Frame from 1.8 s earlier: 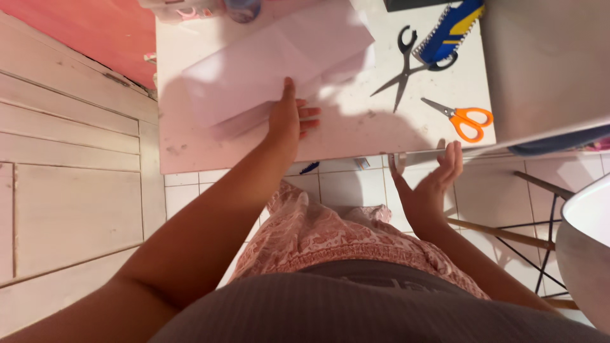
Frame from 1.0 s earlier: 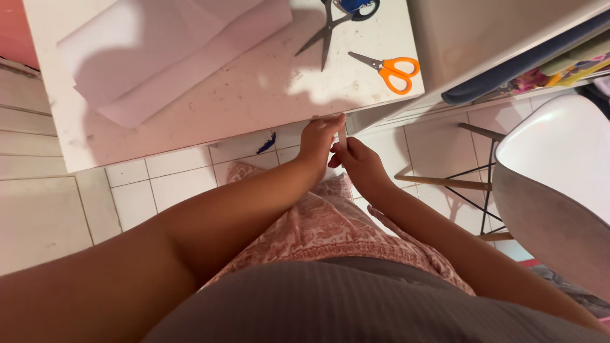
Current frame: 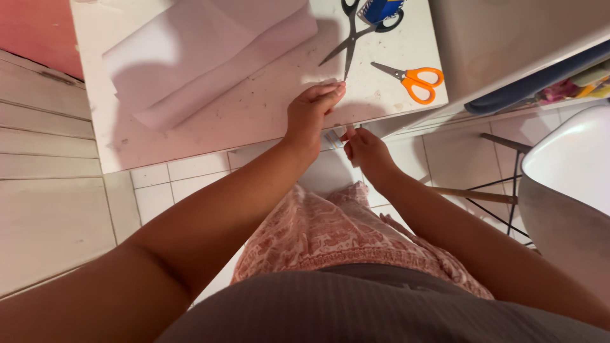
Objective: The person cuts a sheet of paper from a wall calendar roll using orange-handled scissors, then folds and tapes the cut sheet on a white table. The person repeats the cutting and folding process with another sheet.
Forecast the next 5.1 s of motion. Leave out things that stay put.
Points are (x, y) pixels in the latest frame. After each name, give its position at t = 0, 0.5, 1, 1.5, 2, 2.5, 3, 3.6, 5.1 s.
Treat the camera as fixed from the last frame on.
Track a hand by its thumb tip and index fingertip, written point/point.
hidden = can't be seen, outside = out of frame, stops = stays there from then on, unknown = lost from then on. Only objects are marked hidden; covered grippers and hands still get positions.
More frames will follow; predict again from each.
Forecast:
orange-handled scissors: (410, 79) (410, 79) (415, 89) (409, 125) (382, 140) (407, 95) (396, 112) hidden (427, 87)
strip of clear tape: hidden hidden hidden hidden hidden (339, 112) (341, 97) (343, 69) hidden
left hand: (342, 91)/(343, 87) (326, 101)/(332, 96) (325, 99)/(332, 96) (327, 96)/(336, 98) (329, 99)/(335, 100) (347, 120)/(341, 107) (329, 98)/(330, 73) (336, 81)/(342, 66) (274, 48)/(276, 26)
right hand: (351, 131)/(345, 144) (398, 102)/(405, 103) (417, 98)/(417, 83) (407, 135)/(382, 102) (395, 135)/(371, 120) (426, 103)/(423, 75) (405, 106)/(411, 87) (351, 76)/(350, 73) (294, 91)/(334, 61)

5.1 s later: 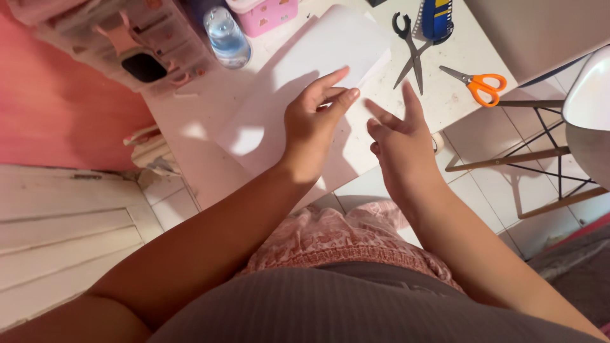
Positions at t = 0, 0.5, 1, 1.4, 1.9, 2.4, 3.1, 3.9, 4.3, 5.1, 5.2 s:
rolled white calendar sheet: (310, 69) (310, 69) (310, 69) (310, 69) (310, 69) (310, 69) (341, 104) (342, 105) (340, 109) (366, 100) (368, 87)
strip of clear tape: hidden (339, 100) (351, 104) (352, 108) (350, 110) (356, 121) (359, 122) hidden hidden hidden hidden
left hand: (352, 93)/(345, 73) (329, 84)/(328, 79) (340, 99)/(338, 90) (348, 102)/(341, 94) (340, 105)/(343, 101) (335, 107)/(300, 37) (336, 109)/(300, 59) (333, 111)/(306, 68) (331, 116)/(298, 69) (327, 156)/(272, 54) (326, 158)/(287, 67)
right hand: (370, 125)/(397, 89) (362, 115)/(367, 101) (372, 120)/(382, 103) (370, 127)/(384, 101) (368, 135)/(397, 99) (365, 133)/(369, 118) (356, 130)/(370, 122) (352, 131)/(367, 125) (379, 131)/(373, 128) (375, 133)/(393, 73) (385, 135)/(400, 68)

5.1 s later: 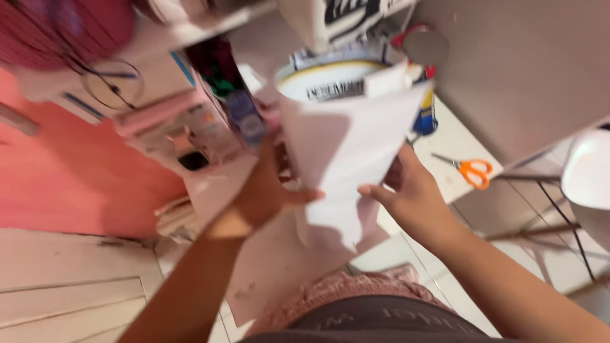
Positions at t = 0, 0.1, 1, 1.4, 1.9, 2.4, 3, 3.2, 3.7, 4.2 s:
rolled white calendar sheet: (348, 157) (346, 149) (250, 162) (164, 210) (171, 291) (209, 243) (174, 283) (193, 279) (191, 290) (188, 289)
orange-handled scissors: (465, 169) (465, 169) (465, 169) (446, 180) (446, 178) (414, 160) (436, 150) (403, 148) (375, 159) (371, 152)
left hand: (322, 196)/(291, 123) (321, 197)/(300, 132) (302, 191)/(237, 145) (258, 183)/(185, 142) (251, 199)/(200, 162) (249, 200)/(205, 161) (239, 194)/(189, 168) (239, 192)/(193, 169) (239, 195)/(200, 175) (237, 190)/(201, 173)
right hand: (361, 185)/(376, 144) (367, 186)/(380, 141) (440, 160)/(434, 145) (450, 185)/(463, 178) (442, 182)/(456, 174) (427, 167)/(412, 152) (436, 142)/(414, 114) (410, 144)/(392, 124) (391, 145)/(371, 132) (382, 137)/(392, 141)

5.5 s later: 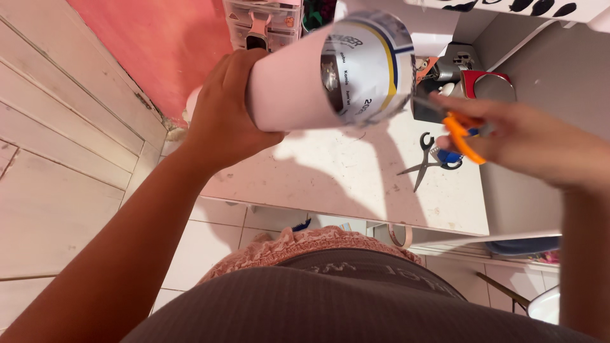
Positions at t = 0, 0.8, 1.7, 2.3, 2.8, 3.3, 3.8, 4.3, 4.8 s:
rolled white calendar sheet: (300, 84) (297, 81) (284, 82) (273, 68) (281, 88) (277, 86) (274, 82) (240, 56) (243, 66)
orange-handled scissors: (454, 124) (455, 87) (444, 84) (474, 142) (429, 136) (424, 139) (423, 134) (407, 114) (391, 103)
left hand: (282, 125)/(269, 61) (278, 112)/(288, 41) (267, 116)/(276, 41) (266, 89)/(280, 39) (272, 93)/(296, 59) (270, 92)/(299, 56) (270, 90)/(295, 52) (239, 93)/(230, 40) (235, 91)/(239, 43)
right hand: (458, 144)/(442, 103) (461, 101)/(436, 63) (461, 96)/(450, 72) (470, 171)/(438, 131) (441, 162)/(422, 157) (443, 165)/(412, 150) (436, 150)/(413, 131) (414, 142)/(395, 80) (405, 130)/(380, 70)

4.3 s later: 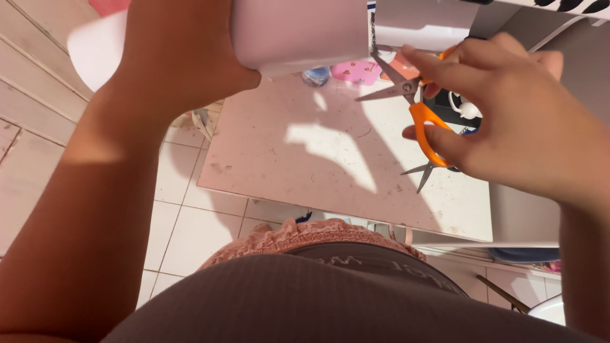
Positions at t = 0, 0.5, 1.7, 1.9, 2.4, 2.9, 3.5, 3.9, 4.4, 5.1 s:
rolled white calendar sheet: (248, 33) (250, 43) (255, 58) (265, 55) (263, 73) (277, 131) (280, 130) (275, 126) stops
orange-handled scissors: (419, 100) (404, 87) (457, 62) (429, 63) (379, 92) (366, 144) (369, 145) (365, 150) (358, 144) (358, 150)
left hand: (245, 73)/(237, 16) (241, 70)/(247, 18) (255, 88)/outside (264, 83)/outside (282, 116)/(249, 32) (289, 166)/(271, 110) (288, 163)/(273, 107) (285, 163)/(267, 112) stops
right hand: (425, 130)/(409, 63) (417, 116)/(394, 51) (444, 104)/outside (411, 107)/(410, 43) (361, 116)/(372, 65) (361, 159)/(372, 134) (355, 170)/(391, 133) (354, 168)/(375, 140) (342, 166)/(375, 130) (340, 163)/(368, 141)

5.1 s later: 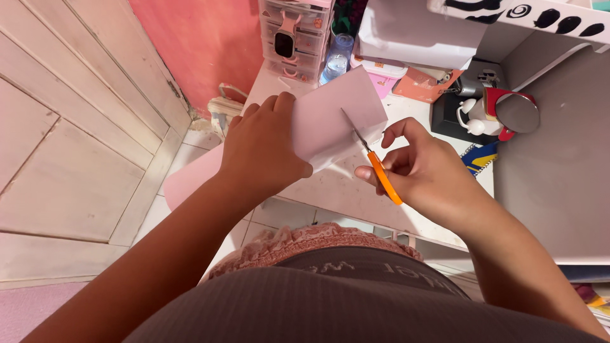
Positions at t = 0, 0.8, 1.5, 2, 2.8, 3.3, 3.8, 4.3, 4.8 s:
rolled white calendar sheet: (295, 133) (305, 135) (308, 143) (310, 146) (289, 122) (286, 124) (255, 143) (268, 119) (313, 101)
orange-handled scissors: (374, 159) (377, 154) (376, 155) (374, 157) (418, 151) (399, 78) (422, 95) (422, 133) (368, 110)
left hand: (302, 170)/(289, 117) (302, 169)/(300, 119) (300, 174)/(303, 129) (304, 179)/(302, 128) (290, 152)/(285, 100) (288, 152)/(287, 93) (262, 168)/(250, 126) (279, 152)/(252, 102) (318, 113)/(278, 89)
right hand: (356, 170)/(383, 152) (376, 170)/(389, 148) (367, 164)/(368, 156) (363, 167)/(383, 160) (405, 142)/(428, 130) (390, 86)/(399, 61) (413, 97)/(427, 84) (413, 121)/(402, 139) (319, 122)/(375, 83)

